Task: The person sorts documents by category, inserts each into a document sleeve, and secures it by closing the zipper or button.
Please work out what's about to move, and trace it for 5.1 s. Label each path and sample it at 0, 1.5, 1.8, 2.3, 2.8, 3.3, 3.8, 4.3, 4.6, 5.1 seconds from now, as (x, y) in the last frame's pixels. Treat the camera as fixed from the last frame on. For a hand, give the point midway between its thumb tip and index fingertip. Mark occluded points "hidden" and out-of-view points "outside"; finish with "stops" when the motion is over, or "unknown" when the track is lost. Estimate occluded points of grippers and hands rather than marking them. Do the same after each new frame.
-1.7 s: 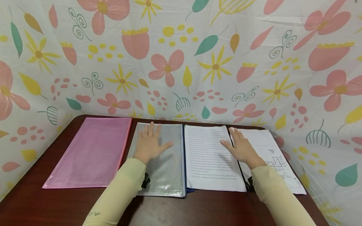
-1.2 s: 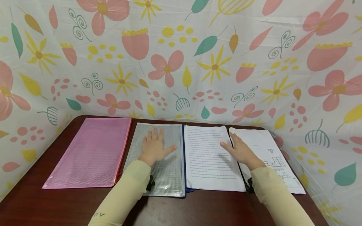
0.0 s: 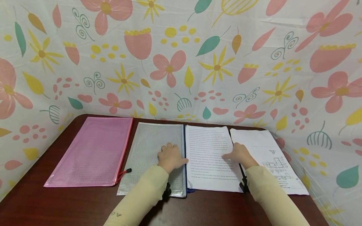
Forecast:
printed text document: (212, 156) (219, 151) (218, 151) (212, 147) (208, 146) (205, 147) (204, 152) (203, 147) stops
left hand: (187, 154) (183, 150) (183, 150) (185, 153) (185, 151) (186, 153) (187, 154) (188, 170) (189, 173) (193, 166)
right hand: (234, 153) (248, 153) (248, 154) (239, 149) (233, 148) (231, 149) (229, 159) stops

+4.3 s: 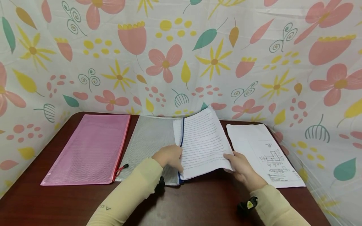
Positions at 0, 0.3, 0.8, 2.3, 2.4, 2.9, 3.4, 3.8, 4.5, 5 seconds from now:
printed text document: (201, 143) (200, 143) (200, 143) (196, 143) (195, 145) (194, 148) (194, 145) (194, 143) (192, 145) (196, 143)
left hand: (186, 167) (187, 170) (191, 163) (188, 152) (187, 151) (182, 154) (182, 150) (183, 150) (185, 153) (185, 153)
right hand: (230, 153) (229, 153) (228, 153) (221, 154) (221, 154) (223, 151) (222, 149) (222, 149) (219, 151) (226, 149)

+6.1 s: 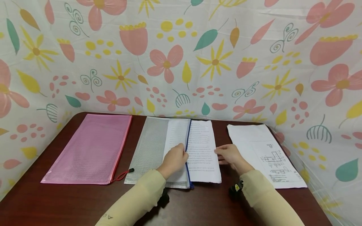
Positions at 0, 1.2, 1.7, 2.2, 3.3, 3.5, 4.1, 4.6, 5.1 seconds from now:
clear mesh sleeve with blue zipper: (162, 149) (167, 148) (169, 148) (170, 148) (172, 148) stops
printed text document: (192, 149) (187, 145) (183, 145) (179, 145) (173, 146) stops
left hand: (190, 154) (193, 152) (194, 151) (196, 150) (196, 151) (196, 151) (198, 149) (201, 150) (205, 163)
right hand: (221, 149) (216, 147) (214, 146) (211, 146) (203, 147) (203, 146) (208, 146) (201, 169) (212, 187)

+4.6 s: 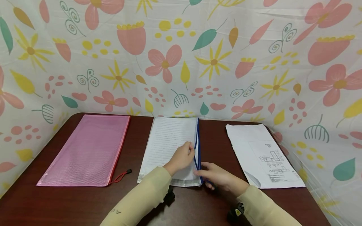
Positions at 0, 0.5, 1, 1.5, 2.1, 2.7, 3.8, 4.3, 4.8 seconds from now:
left hand: (200, 150) (204, 164) (205, 167) (204, 167) unknown
right hand: (200, 170) (211, 188) (211, 184) (211, 182) (210, 175) (210, 170) (209, 161) (208, 156) (211, 152)

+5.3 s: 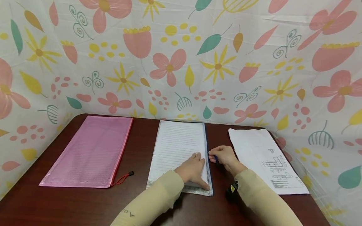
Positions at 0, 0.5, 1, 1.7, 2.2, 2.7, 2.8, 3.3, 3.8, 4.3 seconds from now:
right hand: (216, 152) (215, 149) (215, 144) (214, 139) (214, 135) (213, 131) (213, 130) (212, 126) (211, 121) (212, 118)

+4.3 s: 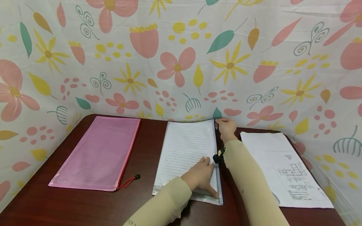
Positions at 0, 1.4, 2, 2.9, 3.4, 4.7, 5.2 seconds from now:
clear mesh sleeve with blue zipper: (189, 158) (190, 159) (197, 161) (211, 162) (215, 162) stops
printed text document: (189, 157) (190, 158) (197, 159) (210, 161) (214, 161) stops
white sheet with diagram: (282, 167) (282, 167) (277, 167) (277, 168) (281, 169) (288, 160) (267, 160)
left hand: (222, 180) (197, 160) (194, 167) (209, 168) (210, 163) (134, 160) (135, 160)
right hand: (222, 120) (240, 148) (284, 160) (302, 172) (318, 180) (322, 172) (299, 168)

